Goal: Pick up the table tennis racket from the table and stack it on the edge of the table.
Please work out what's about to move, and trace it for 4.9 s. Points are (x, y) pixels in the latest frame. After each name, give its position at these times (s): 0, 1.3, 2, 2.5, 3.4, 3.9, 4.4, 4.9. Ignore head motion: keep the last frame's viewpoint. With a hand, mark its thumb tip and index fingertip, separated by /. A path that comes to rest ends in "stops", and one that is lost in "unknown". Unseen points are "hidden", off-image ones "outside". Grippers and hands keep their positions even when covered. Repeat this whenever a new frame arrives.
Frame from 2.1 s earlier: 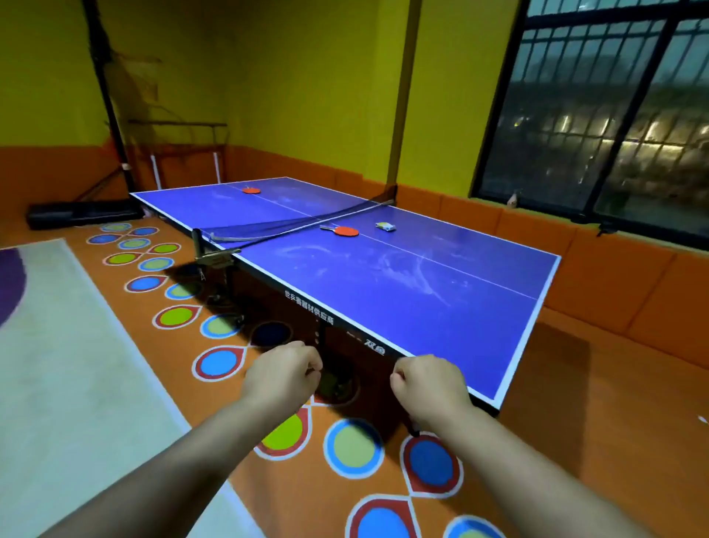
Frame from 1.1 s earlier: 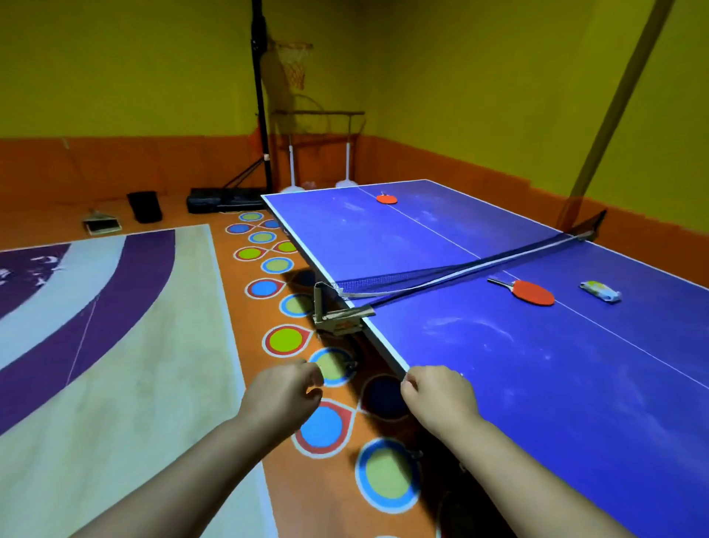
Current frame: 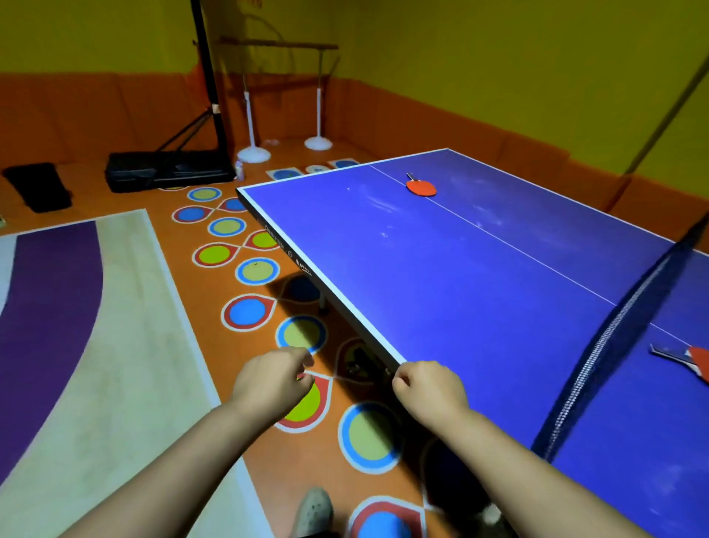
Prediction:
red table tennis racket: (420, 186) (420, 186) (418, 190) (416, 183) (508, 275) (654, 399) outside outside
left hand: (314, 359)/(315, 346) (382, 179)/(385, 180) (409, 178)/(413, 178) (403, 173)/(403, 172) (476, 264)/(468, 256) (633, 350)/(647, 332) outside outside
right hand: (401, 369)/(395, 377) (391, 199)/(393, 204) (405, 205)/(402, 205) (404, 205)/(407, 205) (493, 282)/(494, 283) (639, 399)/(640, 399) outside outside

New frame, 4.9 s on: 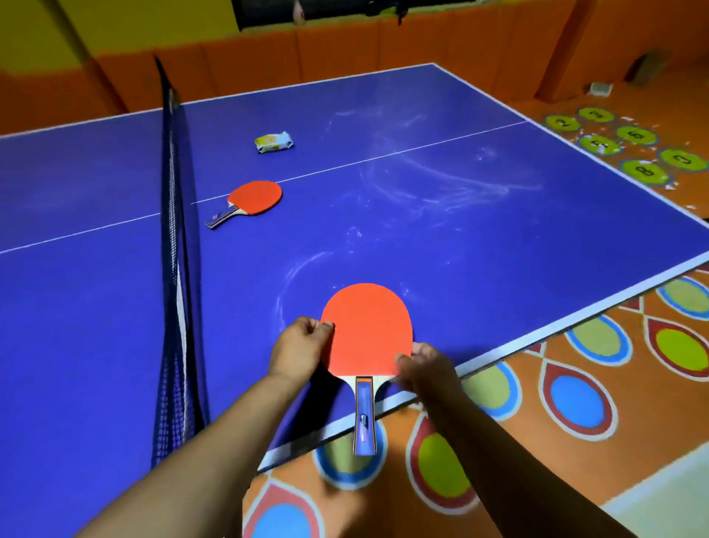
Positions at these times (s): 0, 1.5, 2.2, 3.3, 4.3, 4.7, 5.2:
red table tennis racket: (367, 341) (321, 201) (480, 186) (692, 181) outside outside outside
red table tennis racket: (251, 200) (258, 202) (424, 206) (646, 229) (663, 245) (654, 242) (656, 242)
left hand: (330, 322)/(321, 340) (233, 220)/(225, 219) (424, 232)/(420, 226) (637, 206)/(635, 204) (677, 228)/(675, 234) (695, 236)/(707, 238) (674, 235)/(646, 234)
right hand: (397, 364)/(394, 366) (345, 227)/(345, 219) (483, 221)/(487, 215) (688, 219)/(688, 211) outside/(688, 201) (691, 220)/(674, 201) (702, 222)/(681, 214)

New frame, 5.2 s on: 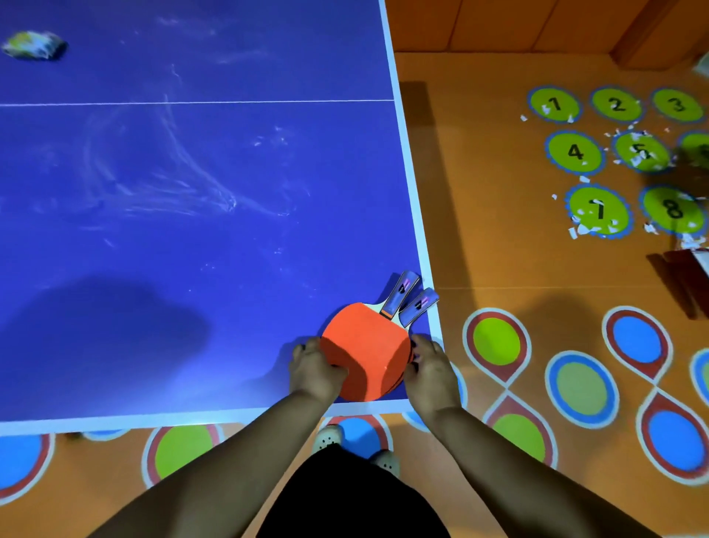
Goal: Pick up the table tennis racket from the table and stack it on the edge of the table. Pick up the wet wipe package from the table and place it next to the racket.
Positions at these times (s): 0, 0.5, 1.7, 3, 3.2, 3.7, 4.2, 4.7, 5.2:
red table tennis racket: (367, 347) (389, 347) hidden hidden hidden hidden hidden hidden (388, 366)
red table tennis racket: (376, 355) (396, 350) hidden hidden hidden hidden hidden hidden (376, 350)
left hand: (340, 368)/(324, 346) (361, 360)/(341, 336) (450, 86)/(448, 76) outside outside outside outside outside outside
right hand: (415, 362)/(409, 335) (445, 349)/(434, 325) (510, 61)/(497, 68) outside outside outside outside outside outside

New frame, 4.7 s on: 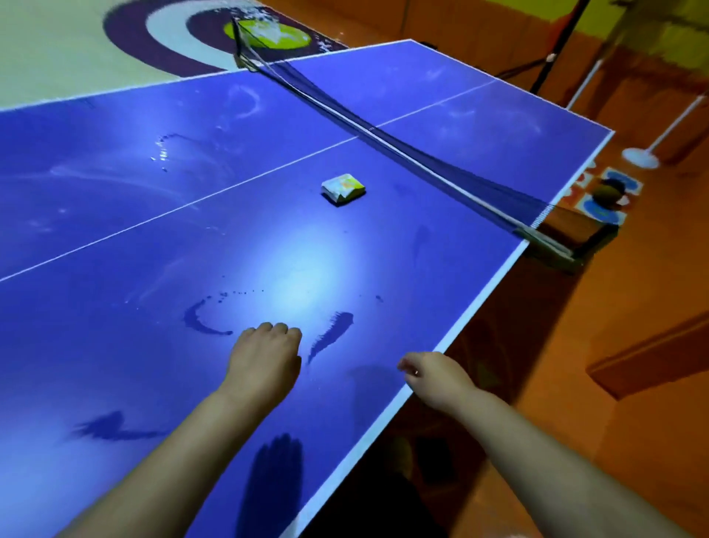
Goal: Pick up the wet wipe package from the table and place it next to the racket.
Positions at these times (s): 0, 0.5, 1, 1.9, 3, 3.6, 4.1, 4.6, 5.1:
wet wipe package: (343, 187) (343, 187) (341, 187) (281, 300) hidden hidden hidden outside outside
left hand: (274, 381)/(279, 364) (319, 232)/(314, 229) (316, 209)/(311, 207) (278, 288)/(237, 305) unknown
right hand: (406, 363)/(396, 358) (377, 212)/(366, 214) (361, 183)/(355, 182) (315, 292)/(318, 290) unknown

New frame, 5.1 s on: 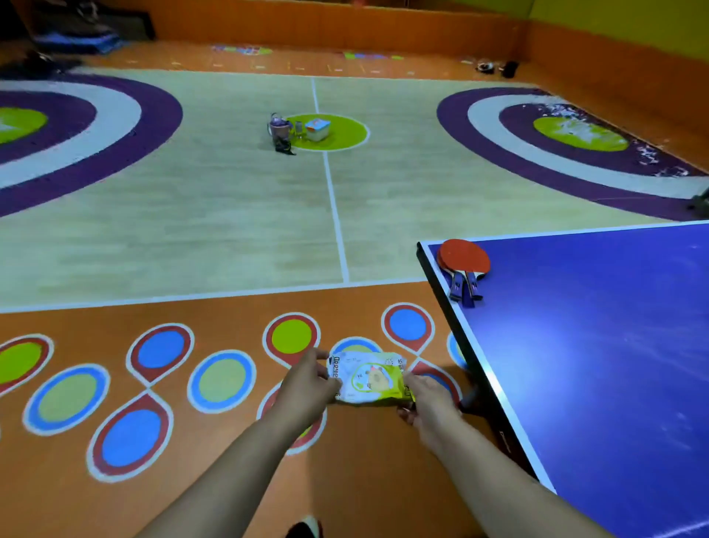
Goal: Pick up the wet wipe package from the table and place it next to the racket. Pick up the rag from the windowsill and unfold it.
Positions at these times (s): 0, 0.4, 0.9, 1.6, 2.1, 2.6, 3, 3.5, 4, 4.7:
wet wipe package: (369, 377) (409, 314) (451, 256) (469, 260) stops
left hand: (336, 383)/(332, 357) (379, 289)/(381, 278) (434, 235)/(441, 233) (465, 230)/(472, 233) (510, 322)/(517, 335) outside outside unknown
right hand: (401, 376)/(399, 381) (434, 321)/(430, 319) (470, 256)/(473, 246) (482, 263)/(484, 260) (500, 362)/(504, 366) outside outside unknown

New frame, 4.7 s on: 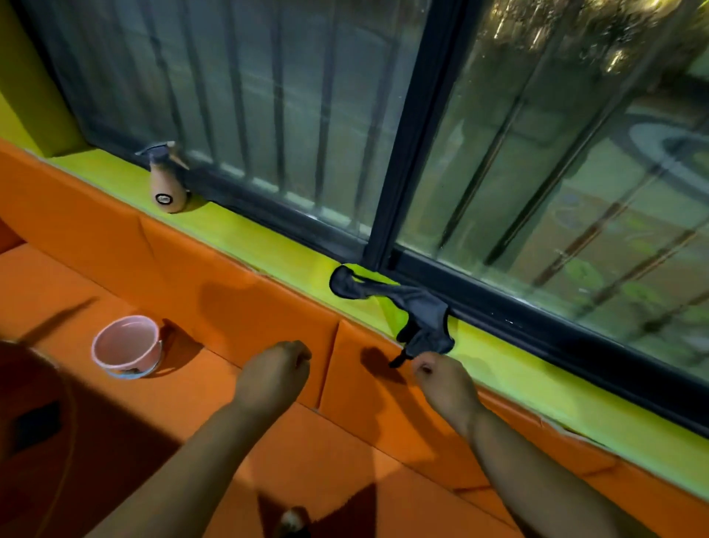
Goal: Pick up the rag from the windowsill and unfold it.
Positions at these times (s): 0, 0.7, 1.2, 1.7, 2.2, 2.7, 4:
green and dark gray rag: (401, 307) (398, 294) (330, 337) outside hidden hidden outside
left hand: (307, 349)/(311, 342) (348, 298)/(343, 286) (302, 359)/(279, 360) outside unknown
right hand: (422, 364)/(412, 368) (408, 285)/(416, 284) (299, 345)/(298, 344) outside unknown

